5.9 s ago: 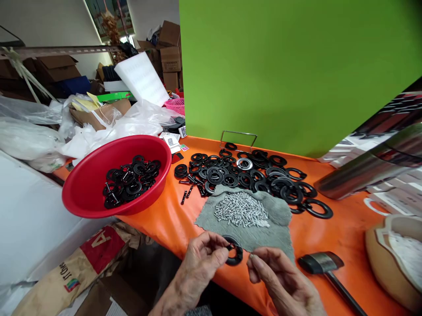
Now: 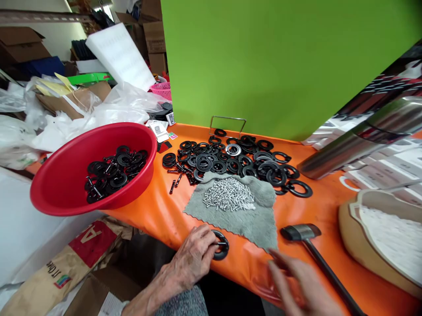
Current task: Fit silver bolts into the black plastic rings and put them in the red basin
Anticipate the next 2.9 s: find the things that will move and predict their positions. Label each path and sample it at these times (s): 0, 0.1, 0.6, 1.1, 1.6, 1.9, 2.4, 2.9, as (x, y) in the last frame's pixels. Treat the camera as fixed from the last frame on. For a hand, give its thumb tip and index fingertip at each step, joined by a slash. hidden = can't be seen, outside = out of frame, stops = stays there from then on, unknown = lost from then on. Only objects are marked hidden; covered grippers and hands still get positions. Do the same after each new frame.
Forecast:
black plastic pin: (220, 244) (219, 245) (217, 229) (210, 232) (209, 230) (213, 231) (214, 242) (240, 251)
left hand: (214, 246)/(219, 254) (214, 246)/(219, 253) (211, 234)/(216, 240) (213, 233)/(208, 242) (212, 230)/(207, 239) (213, 234)/(211, 239) (214, 242)/(215, 247) (224, 258)/(221, 233)
right hand: (256, 267)/(254, 249) (241, 264)/(237, 247) (226, 249)/(225, 248) (254, 208)/(251, 211) (250, 221)/(248, 219) (231, 237)/(232, 236) (222, 239)/(226, 242) (250, 254)/(247, 254)

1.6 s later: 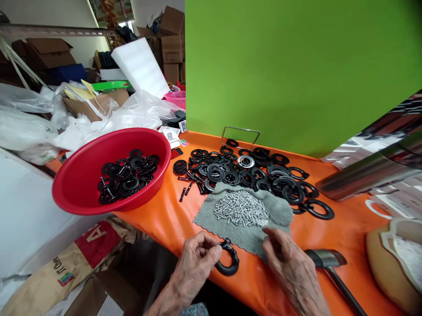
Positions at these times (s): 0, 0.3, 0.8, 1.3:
black plastic pin: (223, 244) (226, 246) (227, 258) (254, 271)
left hand: (227, 245)/(220, 253) (227, 249)/(224, 255) (226, 258)/(228, 264) (236, 276)/(233, 248)
right hand: (265, 239)/(262, 236) (245, 254)/(245, 254) (236, 255)/(239, 259) (266, 276)/(261, 275)

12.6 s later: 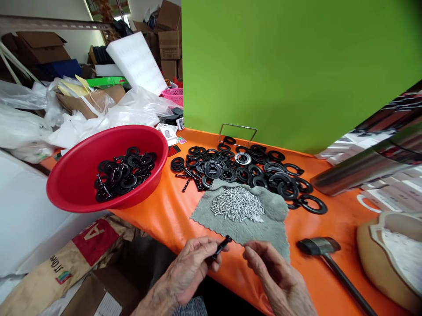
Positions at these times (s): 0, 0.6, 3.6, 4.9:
black plastic pin: (222, 246) (227, 248) (252, 263) (232, 258)
left hand: (221, 242)/(228, 251) (228, 250)/(229, 250) (232, 272)/(229, 242) (232, 258)/(239, 265)
right hand: (245, 251)/(242, 251) (243, 247)/(242, 253) (262, 268)/(259, 274) (242, 262)/(242, 270)

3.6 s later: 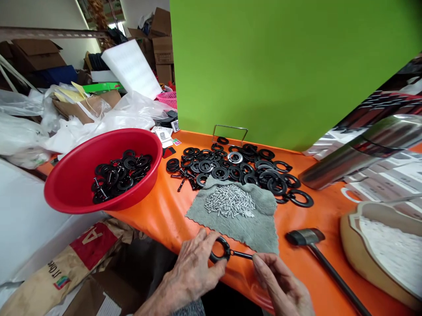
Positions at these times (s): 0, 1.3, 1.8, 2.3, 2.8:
black plastic pin: (243, 255) (224, 251) (230, 254) (221, 301) outside
left hand: (224, 264)/(222, 237) (224, 250)/(230, 256) (224, 257)/(229, 262) (219, 305)/(224, 310) outside
right hand: (251, 258)/(249, 265) (232, 253)/(234, 261) (235, 258)/(231, 258) (237, 314)/(228, 292) outside

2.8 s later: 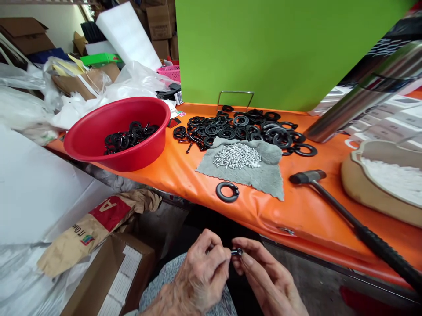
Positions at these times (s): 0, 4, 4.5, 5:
black plastic pin: (235, 252) (235, 188) stops
left hand: (222, 255)/(233, 262) (225, 185)/(234, 193) (229, 188)/(232, 195) (227, 191)/(234, 196)

